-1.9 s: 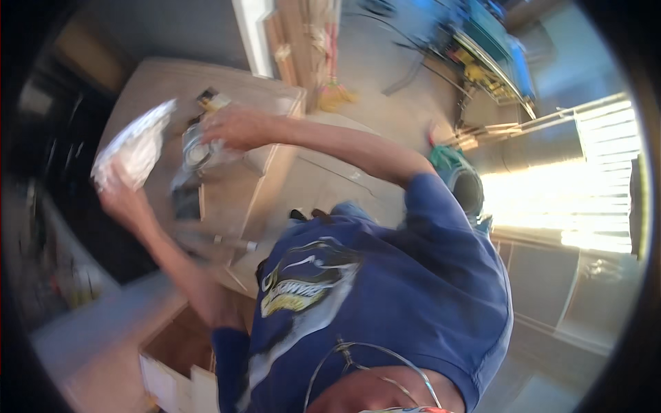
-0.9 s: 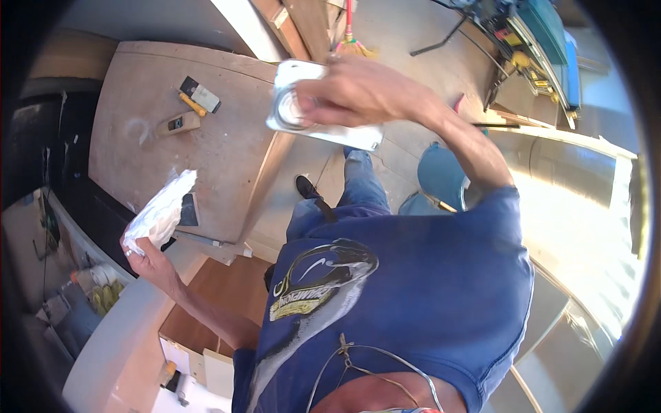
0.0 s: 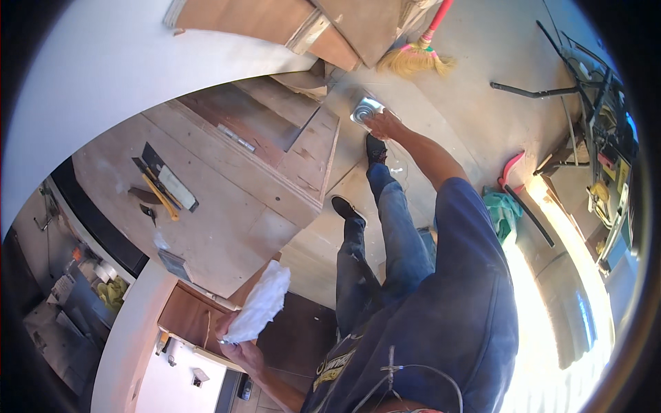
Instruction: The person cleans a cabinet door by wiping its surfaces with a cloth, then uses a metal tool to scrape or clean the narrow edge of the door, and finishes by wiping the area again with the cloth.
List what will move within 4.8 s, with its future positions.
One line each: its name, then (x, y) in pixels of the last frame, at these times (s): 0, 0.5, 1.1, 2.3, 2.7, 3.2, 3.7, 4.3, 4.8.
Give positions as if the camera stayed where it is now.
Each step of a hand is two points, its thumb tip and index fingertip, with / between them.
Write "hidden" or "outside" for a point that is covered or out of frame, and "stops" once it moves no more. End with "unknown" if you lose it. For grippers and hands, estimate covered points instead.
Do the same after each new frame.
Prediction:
white cloth: (259, 303) (297, 268) (386, 192) (352, 122) stops
rectangular metal can: (368, 112) (343, 89) (333, 105) hidden hidden hidden hidden hidden hidden
pale green cabinet door panel: (210, 356) (210, 356) (210, 356) (210, 356) (210, 356) (210, 356) (210, 356) (216, 364) (219, 367)
left hand: (236, 326)/(232, 318) (296, 303)/(284, 293) (376, 192)/(372, 182) (321, 282)/(319, 273) (309, 338)/(306, 330) (271, 364)/(268, 358) (246, 369)/(244, 365) (237, 369)/(235, 362) (230, 368)/(225, 360)
right hand: (372, 135)/(369, 125) (351, 109)/(344, 95) (389, 188)/(385, 174) (372, 196)/(374, 179) (289, 298)/(279, 286) (225, 358)/(219, 346) (218, 350)/(217, 341) (214, 372)/(212, 365) (221, 374)/(218, 364)

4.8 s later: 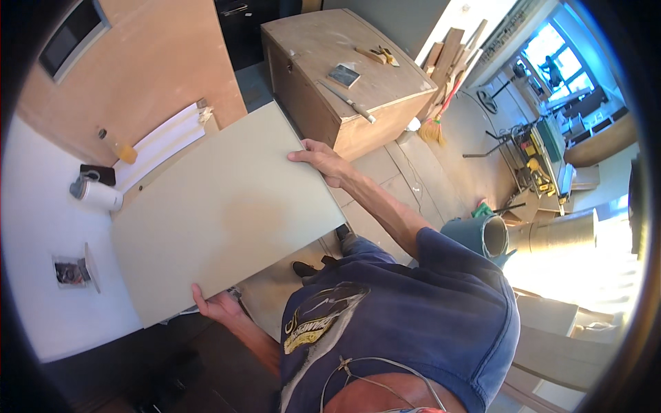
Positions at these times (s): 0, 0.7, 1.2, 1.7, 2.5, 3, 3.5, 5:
pale green cabinet door panel: (222, 212) (405, 101) (434, 81) (420, 63) (418, 45) (416, 34) (418, 36) (400, 65)
small wooden hand plane: (368, 55) (368, 55) (368, 55) (368, 55) (368, 55) (371, 57) (346, 64) (349, 61)
yellow utility knife: (378, 55) (378, 55) hidden hidden hidden hidden (352, 58) (358, 60)
flat black and white scraper: (389, 57) (389, 57) hidden hidden hidden hidden (359, 53) (362, 58)
left hand: (193, 286)/(189, 270) (367, 108)/(362, 97) (409, 72)/(405, 67) (402, 49)/(401, 52) (381, 33)/(382, 39) (404, 54)/(398, 48) (370, 66)/(366, 61) (359, 151)/(348, 142)
right hand: (289, 156)/(290, 151) (471, 127)/(456, 130) (481, 122)/(472, 121) (460, 101)/(452, 103) (461, 61)/(454, 62) (457, 42)/(452, 43) (457, 50)/(452, 51) (424, 110)/(425, 106)

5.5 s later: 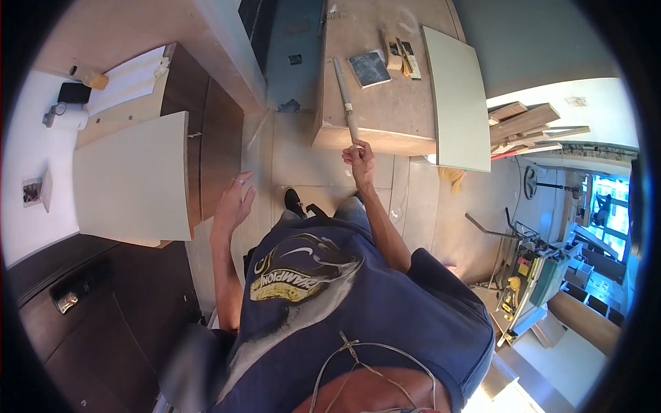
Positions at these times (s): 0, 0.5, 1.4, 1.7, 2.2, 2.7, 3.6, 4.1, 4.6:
thin edge banding strip: hidden hidden hidden (120, 128) (157, 94) (203, 120) (203, 162) (196, 173) (193, 176)
left hand: (254, 189)/(252, 174) (273, 174)/(270, 161) (192, 190)/(170, 174) (173, 187)/(155, 173) (141, 149)/(123, 135) (216, 147)/(201, 143) (219, 210)/(214, 202) (213, 229)/(217, 219) (212, 231)/(216, 222)
right hand: (355, 145)/(355, 140) (381, 120)/(381, 114) (150, 116)/(153, 100) (152, 118)/(155, 109) (202, 49)/(203, 44) (276, 115)/(275, 107) (194, 119)/(194, 122) (184, 122)/(188, 123) (182, 122)/(186, 124)

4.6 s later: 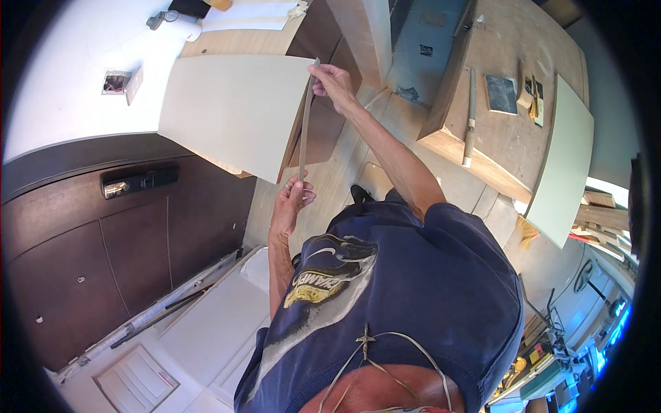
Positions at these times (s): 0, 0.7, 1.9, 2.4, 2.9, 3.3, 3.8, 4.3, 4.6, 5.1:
narrow hand saw with pale handle: (471, 120) (471, 120) (471, 120) (471, 120) (471, 112) (439, 130) (360, 93) (340, 112) (338, 130) (328, 178)
left hand: (299, 183)/(306, 176) (286, 187)/(288, 184) (279, 184)/(277, 181) (274, 103)/(270, 95) (321, 77)/(313, 52) (312, 52)/(310, 50) (317, 51)/(316, 51) (318, 51)/(319, 51) (314, 49)/(312, 51) (316, 48)/(313, 54)
right hand: (310, 68)/(312, 71) (310, 68)/(314, 70) (285, 152)/(294, 139) (326, 54)/(335, 53) (467, 128)/(484, 127) (454, 128)/(448, 120) (379, 79)/(372, 74) (367, 105)/(362, 100) (361, 127)/(355, 121) (351, 176)/(343, 167)

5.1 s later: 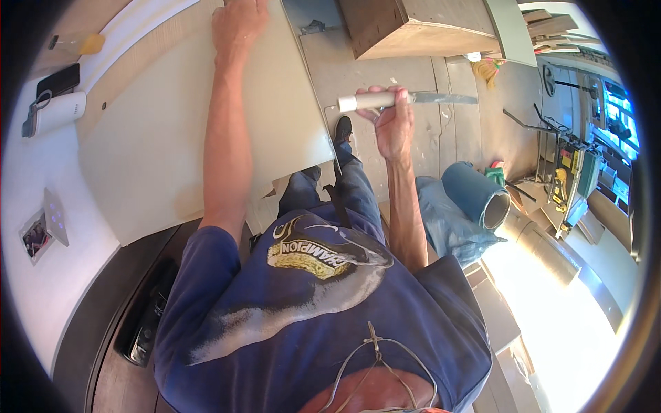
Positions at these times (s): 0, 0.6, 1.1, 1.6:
narrow hand saw with pale handle: (409, 98) (405, 138) (437, 138) (418, 143)
right hand: (401, 93)/(384, 90) (401, 135)/(383, 131) (402, 125)/(386, 121) (389, 130)/(372, 127)

